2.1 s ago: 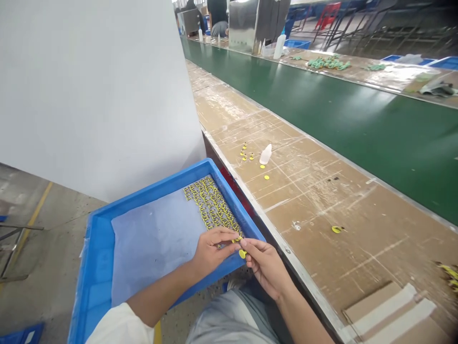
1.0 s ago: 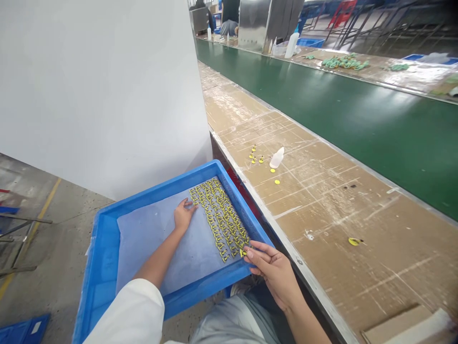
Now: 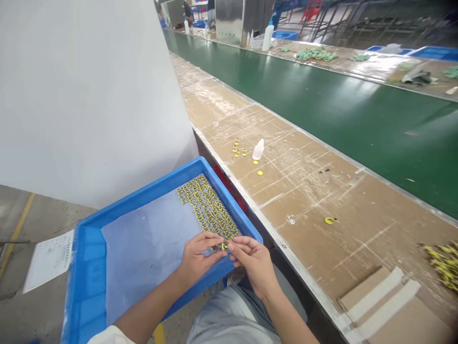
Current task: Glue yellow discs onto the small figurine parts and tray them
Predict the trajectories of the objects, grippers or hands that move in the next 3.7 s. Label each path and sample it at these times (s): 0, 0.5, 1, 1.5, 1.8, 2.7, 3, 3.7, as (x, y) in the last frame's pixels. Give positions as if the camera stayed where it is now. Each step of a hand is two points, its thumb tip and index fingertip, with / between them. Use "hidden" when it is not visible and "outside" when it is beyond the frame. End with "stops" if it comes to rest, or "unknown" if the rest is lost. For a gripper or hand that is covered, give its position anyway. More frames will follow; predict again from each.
yellow-black figurine on disc base: (223, 247) (189, 213) (183, 207) (185, 207) hidden hidden hidden hidden
yellow-black figurine on disc base: (330, 221) (330, 221) (330, 221) (314, 223) (305, 223) hidden hidden hidden
left hand: (223, 254)/(225, 242) (193, 216)/(190, 210) (182, 206)/(181, 206) (183, 205)/(182, 205) (193, 214)/(191, 209) (189, 216)/(184, 209) (186, 211)/(179, 204) (179, 202)/(176, 198)
right hand: (229, 243)/(232, 240) (315, 222)/(327, 217) (320, 215)/(332, 211) (323, 218)/(327, 213) (305, 222)/(313, 219) (225, 239)/(224, 234) (224, 240)/(223, 236) (224, 242)/(222, 238)

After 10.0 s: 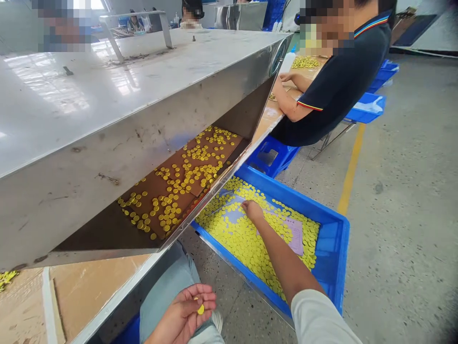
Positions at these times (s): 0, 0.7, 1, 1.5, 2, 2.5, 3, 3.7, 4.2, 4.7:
yellow disc: (200, 310) (198, 301) (197, 302) (194, 308) (190, 309) (190, 310) (184, 289) (162, 315) outside outside
yellow disc: hidden (189, 296) (189, 298) (186, 302) (184, 311) (184, 314) (176, 294) (156, 327) hidden hidden
left hand: (206, 298)/(209, 289) (200, 294)/(203, 283) (200, 295)/(202, 285) (199, 299)/(201, 289) (192, 295)/(197, 290) (190, 298)/(195, 291) (174, 281)/(189, 267) (161, 308)/(165, 291) (146, 333)/(152, 322) (122, 341)/(134, 331)
right hand: (242, 205)/(244, 203) (241, 209)/(244, 205) (240, 209)/(241, 206) (238, 211)/(240, 208) (223, 213)/(224, 210) (227, 211)/(228, 210) (218, 246)/(218, 241) (173, 290)/(170, 288) (164, 199)/(170, 195) unknown

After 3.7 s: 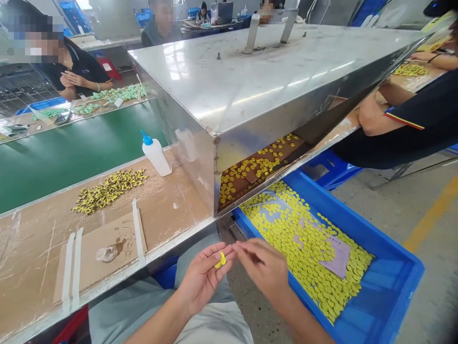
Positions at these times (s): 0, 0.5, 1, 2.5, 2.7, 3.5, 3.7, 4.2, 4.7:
yellow disc: (223, 259) (197, 280) (188, 278) (75, 323) (64, 325) (86, 321) (79, 315) (55, 285) (55, 277)
yellow disc: (218, 265) hidden hidden hidden hidden (74, 332) (66, 328) (43, 299) hidden
small yellow-black figurine part: hidden hidden hidden hidden hidden (139, 186) (139, 185) (107, 231) (97, 250)
left hand: (223, 253)/(224, 244) (203, 268)/(206, 263) (191, 263)/(198, 261) (71, 322)/(89, 327) (59, 324)/(83, 319) (80, 322)/(98, 307) (75, 318)/(88, 305) (49, 288)/(59, 276) (48, 281)/(59, 269)
right hand: (238, 243)/(235, 241) (223, 176)/(228, 174) unknown

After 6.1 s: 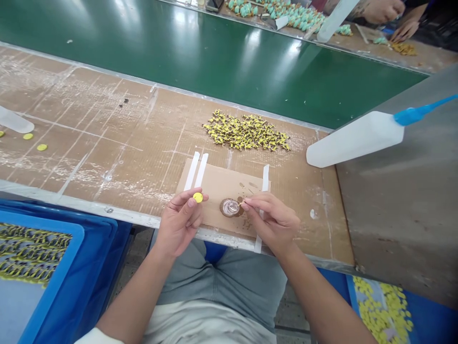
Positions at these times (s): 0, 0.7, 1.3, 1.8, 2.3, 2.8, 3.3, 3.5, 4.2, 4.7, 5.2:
yellow disc: (198, 198) (223, 220) (221, 221) (221, 220) (221, 221) (221, 224) (219, 225) (213, 225) (167, 222) (155, 216) (138, 202)
yellow disc: hidden hidden hidden hidden hidden hidden hidden hidden (125, 252) (110, 245) (86, 231)
small yellow-black figurine part: (240, 204) (234, 220) (230, 221) (228, 221) (226, 222) (225, 225) (222, 228) (215, 228) (160, 226) (146, 219) (126, 202)
left hand: (195, 198)/(199, 190) (219, 218)/(228, 210) (217, 218)/(229, 210) (218, 218)/(228, 210) (219, 221)/(228, 211) (218, 231)/(225, 215) (218, 239)/(224, 213) (213, 236)/(217, 221) (158, 235)/(159, 237) (141, 229)/(141, 228) (101, 212)/(122, 203)
right hand: (245, 209)/(246, 204) (245, 221)/(251, 217) (239, 221)/(245, 219) (236, 222)/(243, 220) (234, 225)/(241, 222) (233, 232)/(242, 229) (230, 237)/(240, 243) (222, 235)/(231, 232) (168, 233)/(159, 233) (148, 220)/(149, 215) (121, 201)/(135, 191)

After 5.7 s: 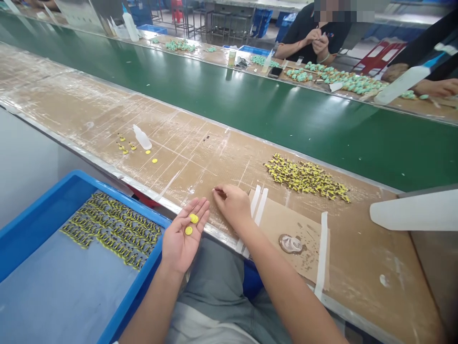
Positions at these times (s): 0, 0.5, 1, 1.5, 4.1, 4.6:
yellow disc: (219, 202) (215, 190) stops
yellow disc: (194, 219) (205, 228) (246, 265) hidden hidden hidden
yellow disc: (189, 230) (202, 241) hidden hidden hidden hidden
left hand: (194, 217)/(197, 199) (199, 221)/(204, 216) (249, 246)/(256, 253) (264, 263)/(259, 265) unknown
right hand: (216, 191)/(213, 191) (208, 231)/(212, 230) (248, 270)/(247, 272) (265, 275)/(268, 273) (310, 193)/(303, 191) (317, 194)/(311, 189)

